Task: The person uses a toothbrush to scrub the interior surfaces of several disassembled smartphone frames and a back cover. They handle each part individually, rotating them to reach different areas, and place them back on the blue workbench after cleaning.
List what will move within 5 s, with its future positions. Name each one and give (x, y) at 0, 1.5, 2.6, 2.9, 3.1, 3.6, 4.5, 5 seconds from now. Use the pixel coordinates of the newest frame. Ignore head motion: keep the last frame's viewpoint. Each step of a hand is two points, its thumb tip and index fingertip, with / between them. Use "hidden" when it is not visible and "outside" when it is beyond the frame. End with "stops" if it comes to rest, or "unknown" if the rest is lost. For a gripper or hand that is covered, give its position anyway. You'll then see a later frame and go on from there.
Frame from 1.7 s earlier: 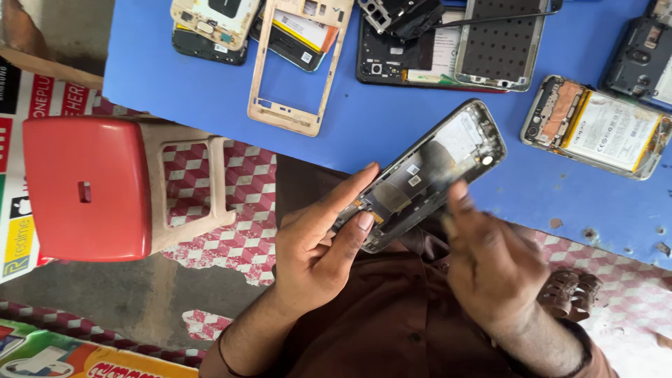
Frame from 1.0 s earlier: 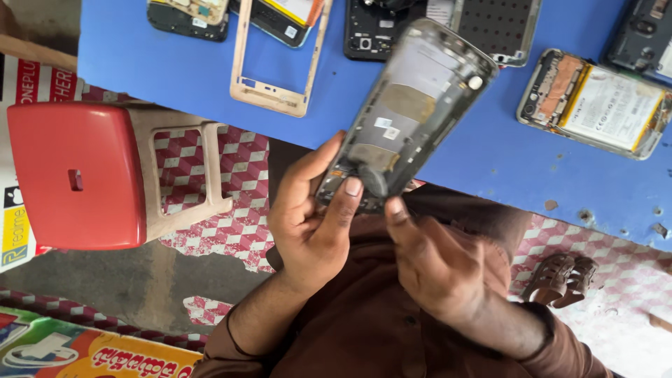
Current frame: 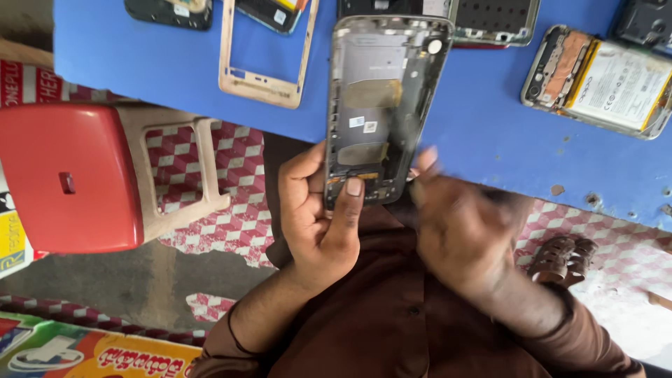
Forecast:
dark gray phone back cover: (382, 113) (353, 122) (318, 128) (387, 131) (404, 137) (403, 140) (404, 158) (423, 172)
dark gray toothbrush: (415, 163) (374, 224) (475, 176) (473, 205) (418, 194) (419, 165) (402, 194) (432, 171)
left hand: (354, 187)/(331, 150) (299, 173)/(373, 123) (304, 189)/(356, 104) (387, 185)/(384, 126) (401, 198)/(369, 116) (392, 198)/(361, 120) (392, 216)/(375, 131) (406, 217)/(396, 139)
right hand: (411, 207)/(405, 190) (414, 250)/(384, 224) (469, 201)/(481, 195) (472, 225)/(483, 199) (451, 217)/(431, 195) (437, 205)/(431, 182) (419, 217)/(419, 196) (457, 200)/(448, 173)

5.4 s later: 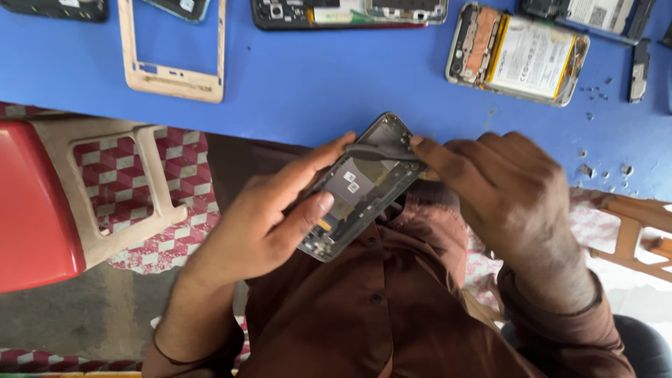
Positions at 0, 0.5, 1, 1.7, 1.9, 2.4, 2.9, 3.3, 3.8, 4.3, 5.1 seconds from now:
dark gray phone back cover: (359, 187) (346, 205) (326, 184) (340, 169) (346, 165) (349, 144) (338, 131) (348, 133) (355, 143) (354, 134) (299, 109)
dark gray toothbrush: (404, 155) (427, 164) (428, 145) (398, 190) (410, 182) (433, 177) (370, 220) (445, 138) (410, 174) (396, 184) (398, 177)
left hand: (331, 198)/(345, 141) (316, 206)/(338, 158) (293, 189)/(317, 131) (300, 183)/(320, 130) (307, 176)/(323, 125) (297, 172)/(306, 124) (293, 152)/(280, 104) (308, 151)/(305, 102) (312, 165)/(313, 112) (312, 158)/(311, 114) (302, 155)/(277, 117)
right hand: (438, 159)/(424, 149) (459, 154)/(472, 149) (458, 147)/(462, 146) (447, 177)/(438, 161) (432, 180)/(428, 170) (446, 183)/(448, 167) (390, 223)/(396, 194) (460, 156)/(463, 144) (446, 177)/(444, 174) (423, 192)/(422, 192) (431, 199)/(412, 180)

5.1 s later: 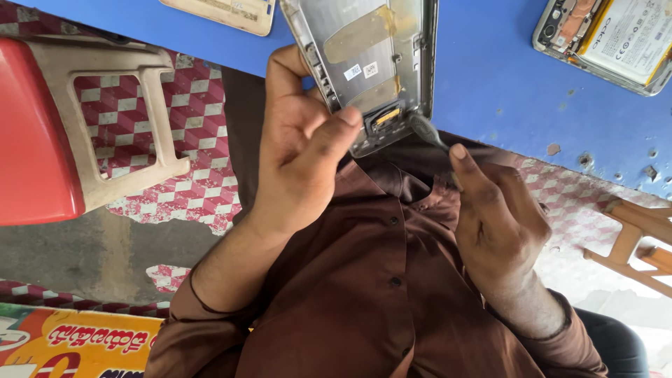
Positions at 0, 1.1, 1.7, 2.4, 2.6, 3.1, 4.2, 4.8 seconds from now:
dark gray phone back cover: (365, 53) (325, 70) (356, 77) (364, 88) (379, 102) (434, 138) (432, 96) (431, 80)
dark gray toothbrush: (446, 152) (436, 187) (410, 165) (464, 196) (535, 151) (610, 124) (424, 188) (397, 210)
left hand: (361, 108)/(334, 60) (359, 102)/(341, 27) (348, 96)/(354, 43) (345, 99)/(352, 71) (362, 116)/(367, 89) (381, 170)/(393, 127) (375, 137)/(382, 95) (367, 118)/(371, 80)
right hand: (477, 181)/(466, 156) (458, 200)/(453, 184) (435, 201)/(428, 172) (463, 199)/(481, 176) (472, 170)/(509, 136) (539, 123)/(568, 104) (465, 187)/(447, 163) (465, 212)/(451, 181)

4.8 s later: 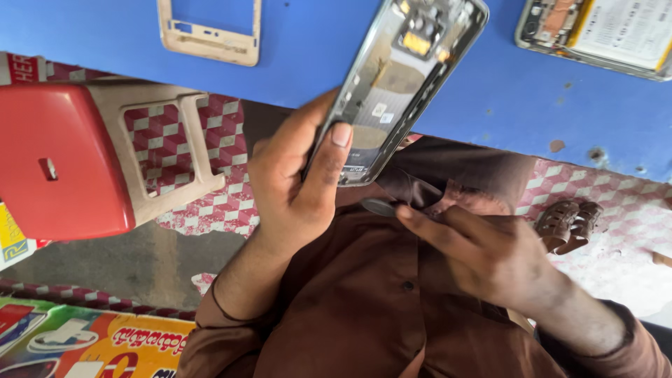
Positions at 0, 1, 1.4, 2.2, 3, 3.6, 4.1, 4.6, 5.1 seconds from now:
dark gray phone back cover: (399, 86) (344, 100) (356, 105) (325, 100) (254, 98) (264, 104) (261, 96) (300, 93) (322, 101)
dark gray toothbrush: (397, 212) (376, 183) (424, 147) (363, 196) (422, 157) (381, 183) (379, 189) (489, 147) (416, 134)
left hand: (342, 127)/(344, 92) (275, 137)/(365, 63) (284, 133)/(374, 77) (244, 124)/(340, 50) (164, 160)/(305, 59) (180, 172)/(310, 67) (181, 169)/(274, 53) (214, 126)/(296, 37) (254, 128)/(344, 50)
right hand: (467, 212)/(446, 181) (420, 200)/(388, 176) (435, 193)/(412, 160) (388, 225)/(359, 193) (454, 198)/(425, 157) (422, 204)/(389, 181) (425, 203)/(395, 182) (490, 173)/(501, 144) (451, 173)/(427, 135)

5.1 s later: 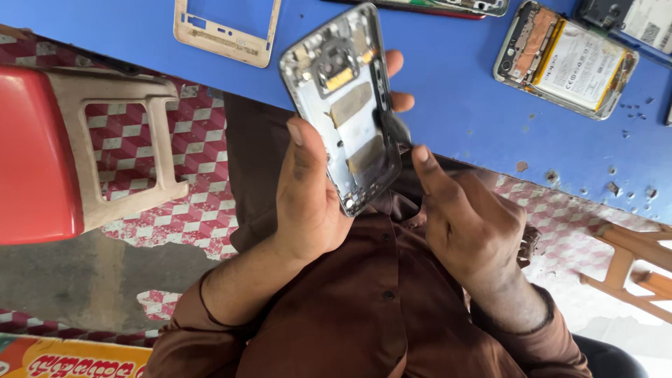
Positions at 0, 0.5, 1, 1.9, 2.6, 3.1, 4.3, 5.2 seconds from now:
dark gray phone back cover: (346, 110) (328, 121) (377, 126) (388, 128) (399, 144) (396, 153) (356, 188) (362, 190)
dark gray toothbrush: (412, 149) (413, 194) (421, 179) (404, 172) (386, 151) (468, 135) (463, 164) (452, 185)
left hand: (289, 129)/(363, 68) (270, 134)/(354, 77) (304, 129)/(400, 85) (328, 125)/(354, 38) (344, 125)/(391, 68) (352, 119)/(401, 72) (371, 154)/(394, 90) (372, 152)/(397, 100)
right hand: (440, 187)/(425, 150) (441, 218)/(417, 187) (445, 208)/(425, 178) (430, 206)/(416, 174) (428, 201)/(406, 150) (478, 174)/(467, 150) (495, 174)/(471, 155) (496, 181)/(463, 168)

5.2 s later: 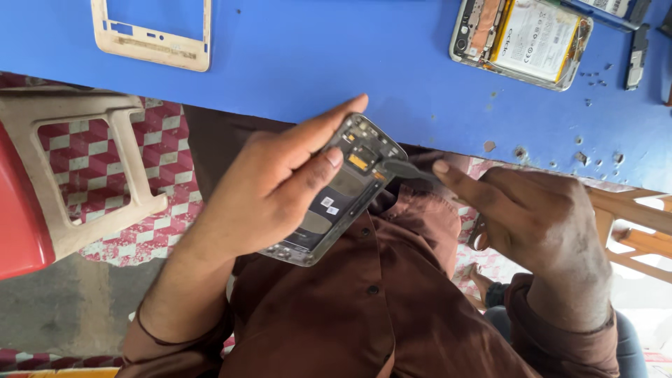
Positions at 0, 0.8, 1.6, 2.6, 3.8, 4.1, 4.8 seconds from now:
dark gray phone back cover: (334, 193) (363, 174) (349, 148) (300, 87) (330, 56) (336, 50) (377, 91)
dark gray toothbrush: (428, 176) (397, 167) (390, 163) (357, 212) (406, 165) (384, 183) (433, 204)
left hand: (340, 153)/(360, 94) (353, 137)/(358, 73) (319, 119)/(318, 71) (249, 72)/(211, 40) (266, 39)/outside (270, 35)/(238, 8) (318, 49)/(350, 33)
right hand: (474, 168)/(438, 158) (427, 193)/(423, 164) (417, 191)/(409, 169) (386, 229)/(380, 210) (421, 193)/(420, 175) (404, 198)/(401, 193) (452, 197)/(455, 193)

